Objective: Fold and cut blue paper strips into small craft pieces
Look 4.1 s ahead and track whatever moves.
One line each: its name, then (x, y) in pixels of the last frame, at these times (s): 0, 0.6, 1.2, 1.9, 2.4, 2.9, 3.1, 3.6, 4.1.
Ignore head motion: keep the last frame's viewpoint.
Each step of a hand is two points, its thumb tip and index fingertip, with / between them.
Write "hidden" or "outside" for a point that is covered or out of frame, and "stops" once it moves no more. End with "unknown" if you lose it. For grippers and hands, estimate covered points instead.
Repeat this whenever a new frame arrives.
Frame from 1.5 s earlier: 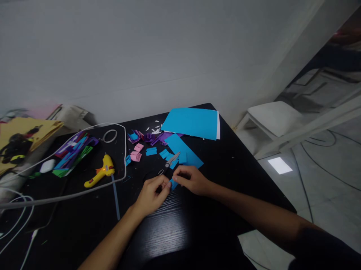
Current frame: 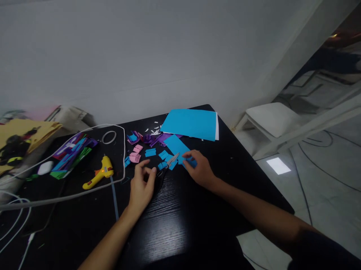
small folded blue paper piece: (162, 165) (163, 164) (175, 179) (192, 201) (188, 195) (146, 163) stops
long blue paper strip: (180, 149) (180, 149) (180, 149) (181, 150) (180, 153) (179, 153) (178, 152) (184, 150) (176, 154)
left hand: (154, 168)/(150, 162) (164, 176)/(167, 170) (158, 172)/(154, 157) (183, 205)/(191, 195) (183, 198)/(188, 197) (149, 165)/(148, 156) (157, 170)/(159, 164) (163, 176)/(168, 171) (162, 174)/(166, 168)
right hand: (185, 161)/(183, 158) (185, 161)/(181, 156) (187, 158)/(188, 144) (181, 166)/(177, 164) (183, 162)/(183, 147) (182, 162)/(182, 148) (183, 162)/(181, 149) (189, 155)/(186, 146) (185, 164)/(178, 160)

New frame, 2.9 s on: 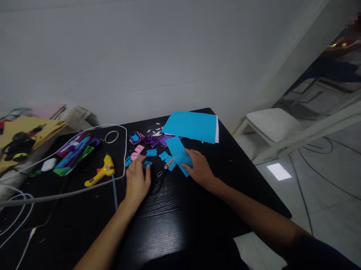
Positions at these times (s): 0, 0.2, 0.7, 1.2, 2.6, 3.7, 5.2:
long blue paper strip: (180, 154) (178, 153) (184, 151) (176, 154) (176, 198) (162, 205) (155, 208)
left hand: (149, 165)/(149, 157) (157, 171)/(159, 164) (163, 177)/(168, 172) (162, 175)/(166, 168) (166, 175)/(167, 177) (175, 191)/(175, 181) (172, 180)/(170, 187)
right hand: (182, 163)/(182, 150) (183, 163)/(181, 151) (189, 156)/(186, 148) (185, 165)/(178, 161) (174, 178)/(176, 162) (171, 183)/(175, 176) (172, 183)/(171, 176)

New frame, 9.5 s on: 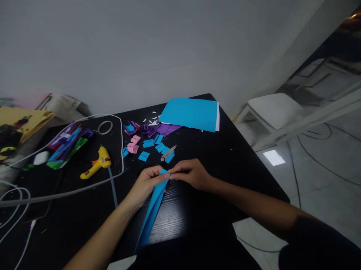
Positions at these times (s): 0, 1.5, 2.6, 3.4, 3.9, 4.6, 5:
long blue paper strip: (152, 208) (153, 211) (156, 208) (167, 155) (170, 181) (187, 194) (193, 202)
left hand: (171, 175)/(166, 179) (167, 169)/(163, 180) (167, 170)/(166, 179) (158, 162)/(155, 167) (153, 163)/(151, 170) (170, 171)/(165, 181) (175, 176)/(171, 186)
right hand: (169, 178)/(167, 174) (172, 175)/(174, 176) (172, 173)/(174, 175) (189, 136)/(190, 143) (174, 168)/(170, 169) (169, 175)/(175, 177) (170, 173)/(173, 175)

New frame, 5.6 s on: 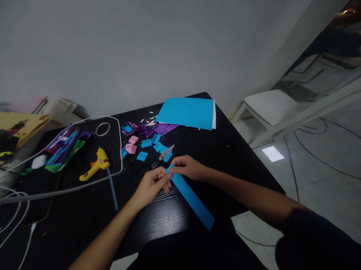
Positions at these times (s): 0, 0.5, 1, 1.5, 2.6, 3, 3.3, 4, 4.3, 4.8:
long blue paper strip: (191, 197) (192, 197) (193, 195) (193, 195) (194, 194) (194, 194) (194, 194) (193, 196) (190, 198) (188, 191)
left hand: (173, 175)/(170, 182) (168, 176)/(169, 170) (169, 176)/(169, 170) (169, 176)/(169, 170) (168, 175)/(169, 170) (168, 175)/(169, 170) (168, 175)/(168, 170) (167, 171)/(167, 179) (167, 171)/(165, 179) (163, 169)/(161, 176)

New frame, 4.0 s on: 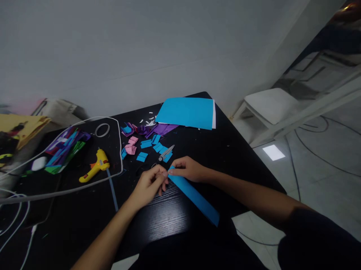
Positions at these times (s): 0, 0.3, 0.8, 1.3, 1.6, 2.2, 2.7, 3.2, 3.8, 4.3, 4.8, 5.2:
long blue paper strip: (194, 197) (191, 198) (188, 191) (187, 187) (189, 191) (171, 176) (169, 175) (170, 177) (170, 179) (169, 179) (167, 178) (161, 173)
left hand: (168, 172)/(167, 180) (167, 171)/(165, 180) (163, 170)/(162, 177) (161, 167)/(160, 176) (166, 169)/(165, 175) (148, 157)/(148, 166) (168, 170)/(162, 181) (168, 171)/(163, 180) (171, 180)/(168, 168) (167, 174)/(169, 168) (165, 169)/(166, 163) (159, 164)/(158, 158)
right hand: (168, 173)/(170, 176) (168, 172)/(172, 177) (167, 171)/(168, 179) (167, 171)/(166, 178) (166, 177)/(166, 185) (167, 176)/(168, 182) (167, 175)/(168, 182) (167, 177)/(169, 184) (170, 180)/(167, 189) (168, 180)/(166, 189) (166, 176)/(166, 189) (167, 176)/(169, 187)

